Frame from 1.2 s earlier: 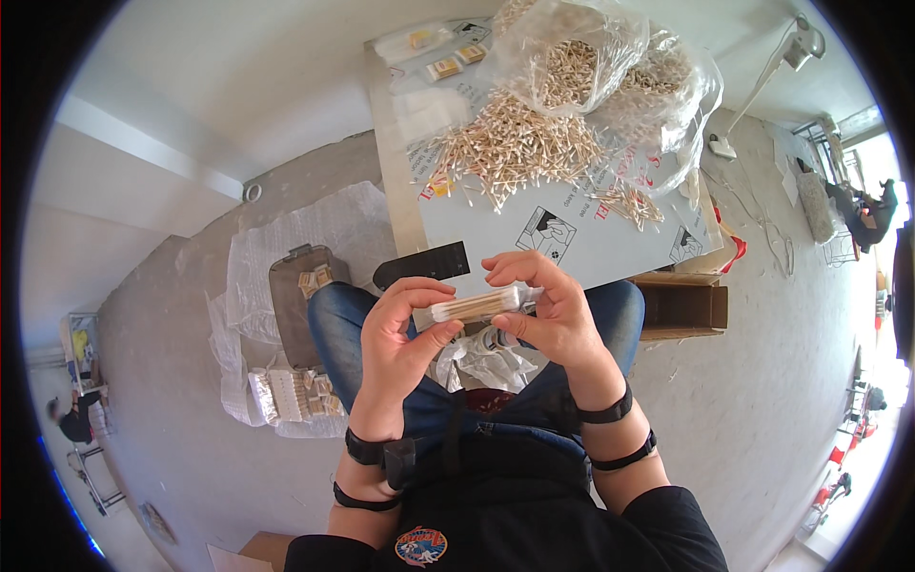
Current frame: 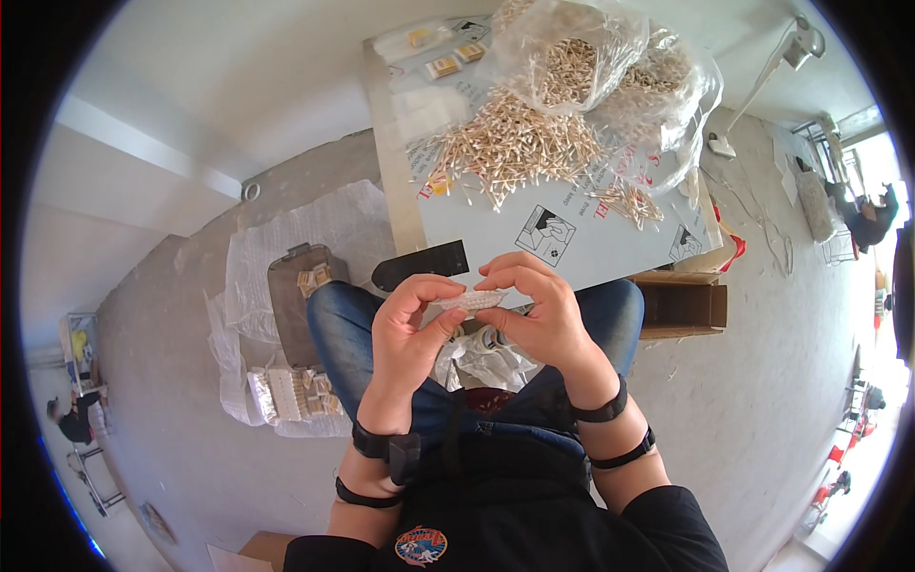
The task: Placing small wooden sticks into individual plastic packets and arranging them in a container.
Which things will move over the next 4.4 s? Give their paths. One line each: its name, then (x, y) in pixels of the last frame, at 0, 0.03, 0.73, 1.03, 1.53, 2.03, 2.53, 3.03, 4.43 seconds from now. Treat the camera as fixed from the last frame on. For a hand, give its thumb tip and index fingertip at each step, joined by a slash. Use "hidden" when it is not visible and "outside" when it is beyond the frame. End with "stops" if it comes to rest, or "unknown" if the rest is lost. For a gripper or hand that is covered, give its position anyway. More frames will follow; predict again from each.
left hand: (464, 316)/(458, 294) (466, 316)/(458, 293) (483, 326)/(470, 301) (480, 323)/(465, 297) (478, 321)/(467, 302) (461, 311)/(451, 309) (460, 306)/(449, 300) (455, 301)/(448, 286) (477, 321)/(467, 300)

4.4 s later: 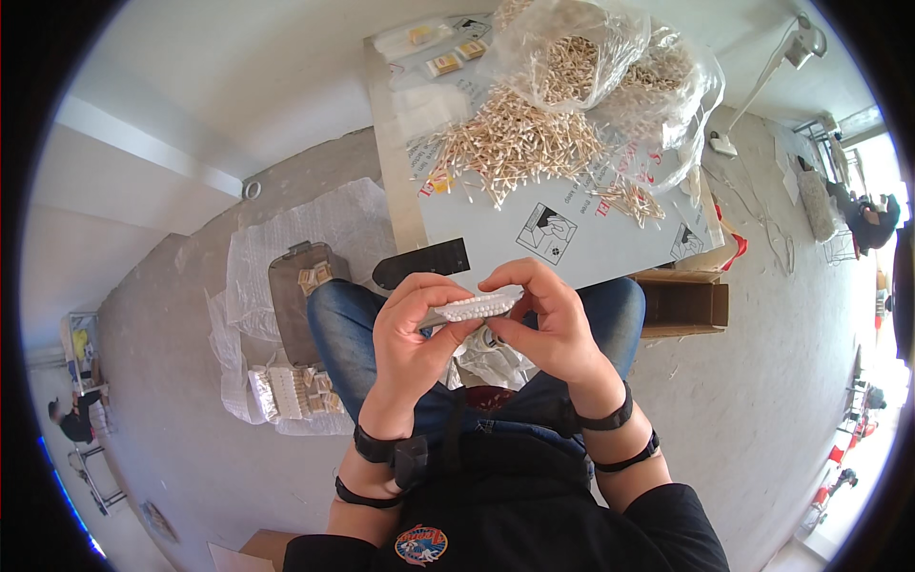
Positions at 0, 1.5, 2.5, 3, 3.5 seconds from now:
clear plastic packet of cotton swabs: (479, 305) (482, 333) (478, 333) (482, 325) (477, 325)
left hand: (477, 319)/(467, 299) (492, 343)/(482, 320) (504, 345)/(488, 312) (487, 339)/(475, 316) (491, 344)/(480, 308)
right hand: (493, 319)/(493, 291) (488, 335)/(482, 308) (489, 335)/(480, 310) (486, 335)/(482, 306) (485, 330)/(481, 302)

